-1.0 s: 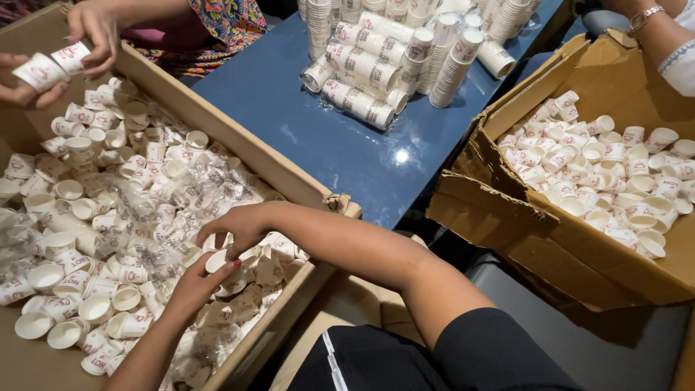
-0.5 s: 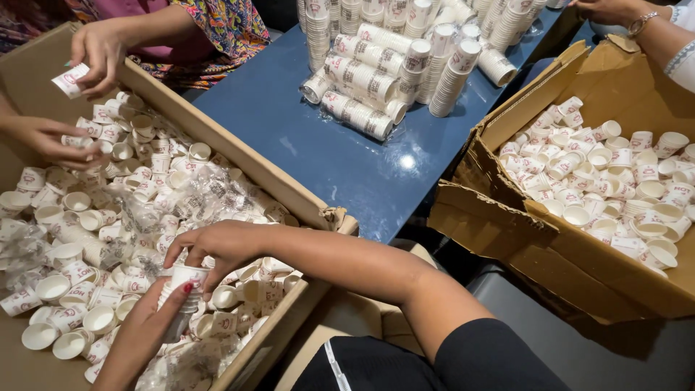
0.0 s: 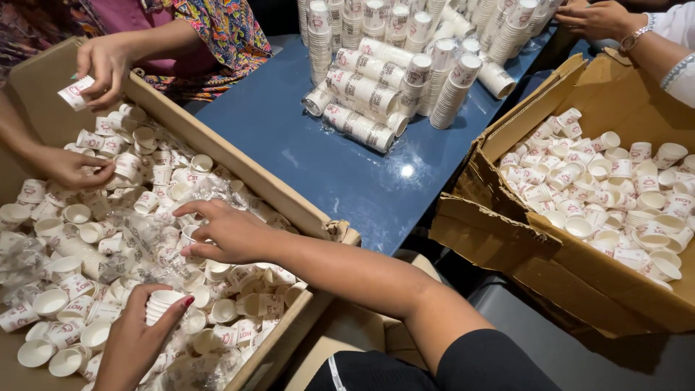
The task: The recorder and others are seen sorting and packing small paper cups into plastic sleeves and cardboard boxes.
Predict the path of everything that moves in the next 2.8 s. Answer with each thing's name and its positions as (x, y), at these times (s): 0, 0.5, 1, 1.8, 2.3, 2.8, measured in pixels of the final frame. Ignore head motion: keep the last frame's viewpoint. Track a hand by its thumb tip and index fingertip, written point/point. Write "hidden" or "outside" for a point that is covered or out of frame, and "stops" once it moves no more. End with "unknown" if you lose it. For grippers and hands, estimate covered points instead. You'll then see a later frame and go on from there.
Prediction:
stack of white paper cups: (165, 310) (183, 302) (197, 297) (192, 312) (171, 283) (174, 298)
small white paper cup: (193, 236) (207, 228) hidden hidden hidden hidden
left hand: (182, 301)/(163, 296) (205, 302)/(167, 287) (206, 292)/(184, 277) (191, 331)/(167, 294) (201, 287)/(169, 256) (195, 304)/(155, 268)
right hand: (186, 258)/(202, 253) (195, 244)/(212, 232) (201, 242)/(187, 236) (217, 239)/(201, 222) (164, 294)/(132, 277) (232, 275)/(225, 273)

